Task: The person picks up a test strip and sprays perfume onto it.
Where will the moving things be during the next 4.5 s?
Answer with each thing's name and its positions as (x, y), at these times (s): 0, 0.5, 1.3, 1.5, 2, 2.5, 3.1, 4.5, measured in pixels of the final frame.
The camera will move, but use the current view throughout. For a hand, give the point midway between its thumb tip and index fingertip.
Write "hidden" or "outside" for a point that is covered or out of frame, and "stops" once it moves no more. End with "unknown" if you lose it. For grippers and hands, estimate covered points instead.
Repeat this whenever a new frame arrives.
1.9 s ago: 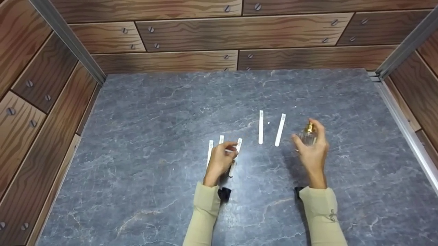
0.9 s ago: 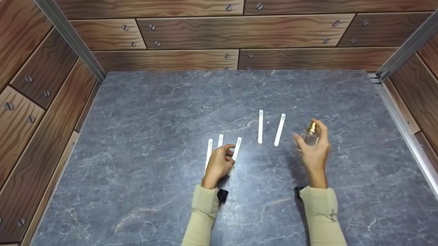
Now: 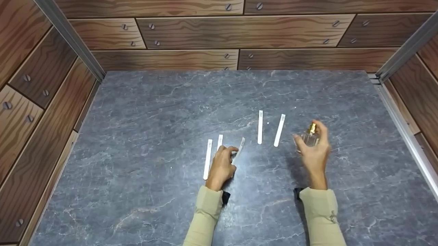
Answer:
glass perfume bottle with gold sprayer: (311, 138) (308, 137) (303, 139) (301, 138) (298, 140) (302, 139) (300, 140) (304, 138)
white paper test strip: (237, 155) (238, 146) (248, 139) (249, 138) (253, 140) (253, 141) (252, 140) (248, 135)
left hand: (239, 160) (244, 157) (252, 155) (253, 155) (257, 156) (257, 157) (256, 155) (253, 151)
right hand: (307, 131) (305, 132) (299, 132) (298, 133) (295, 134) (299, 134) (297, 134) (301, 132)

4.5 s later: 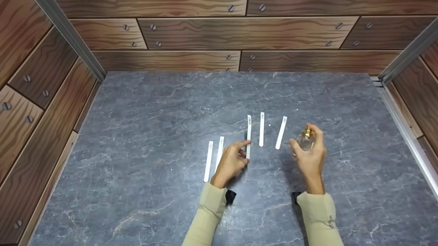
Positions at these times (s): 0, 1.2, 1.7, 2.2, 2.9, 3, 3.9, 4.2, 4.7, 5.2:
white paper test strip: (249, 137) (251, 132) (252, 131) (250, 128) stops
left hand: (254, 154) (258, 146) (260, 145) (259, 141) (257, 142) (256, 142) (242, 144) (235, 145) (227, 152) (223, 157)

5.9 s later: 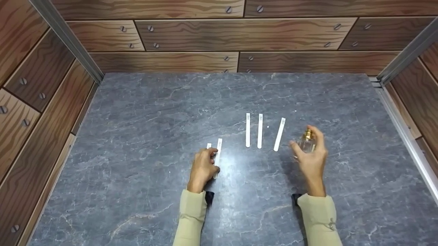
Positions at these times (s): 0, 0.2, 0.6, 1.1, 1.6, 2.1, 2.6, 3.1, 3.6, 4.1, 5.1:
white paper test strip: (218, 158) (218, 158) (221, 158) (224, 158) (230, 148) (242, 148) (248, 146) (249, 147) (249, 147) (248, 146) (236, 132)
left hand: (223, 162) (222, 162) (222, 165) (225, 166) (233, 159) (247, 161) (252, 161) (253, 162) (253, 161) (252, 160) (244, 145)

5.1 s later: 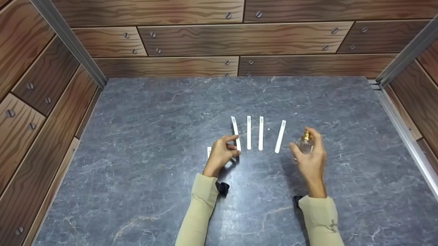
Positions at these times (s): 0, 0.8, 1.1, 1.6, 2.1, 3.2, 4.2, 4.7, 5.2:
left hand: (245, 147) (245, 143) (243, 142) (240, 144) (237, 143) (223, 149) (216, 161) (215, 165) (217, 167)

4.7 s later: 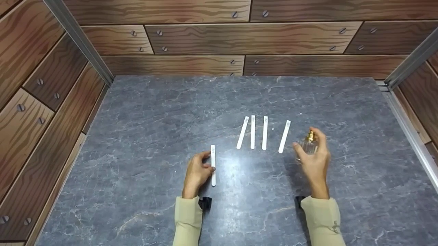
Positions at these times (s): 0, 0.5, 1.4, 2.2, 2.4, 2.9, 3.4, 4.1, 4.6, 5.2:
white paper test strip: (214, 165) (214, 165) (215, 164) (219, 162) (219, 161) (220, 160) (221, 160) (227, 152) (235, 147) (240, 145)
left hand: (218, 163) (220, 165) (218, 165) (219, 163) (220, 163) (218, 164) (219, 165) (225, 162) (235, 159) (244, 159)

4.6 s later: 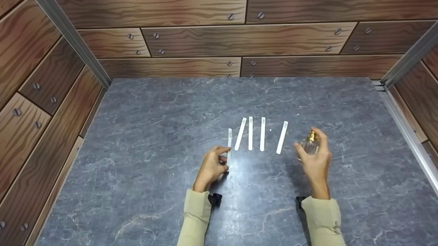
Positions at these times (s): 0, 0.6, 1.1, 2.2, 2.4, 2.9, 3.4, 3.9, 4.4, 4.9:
glass perfume bottle with gold sprayer: (311, 146) (309, 146) (301, 146) (298, 147) (299, 147) (299, 147) (302, 146) (301, 146) (308, 145) (303, 150)
white paper test strip: (229, 150) (237, 149) (248, 151) (256, 150) (256, 149) (256, 150) (254, 149) (237, 141) (228, 131) (228, 130)
left hand: (233, 160) (242, 160) (252, 161) (259, 164) (259, 163) (259, 164) (258, 163) (243, 154) (232, 142) (232, 142)
right hand: (307, 139) (304, 139) (298, 141) (295, 142) (297, 142) (297, 142) (299, 141) (298, 140) (303, 138) (306, 142)

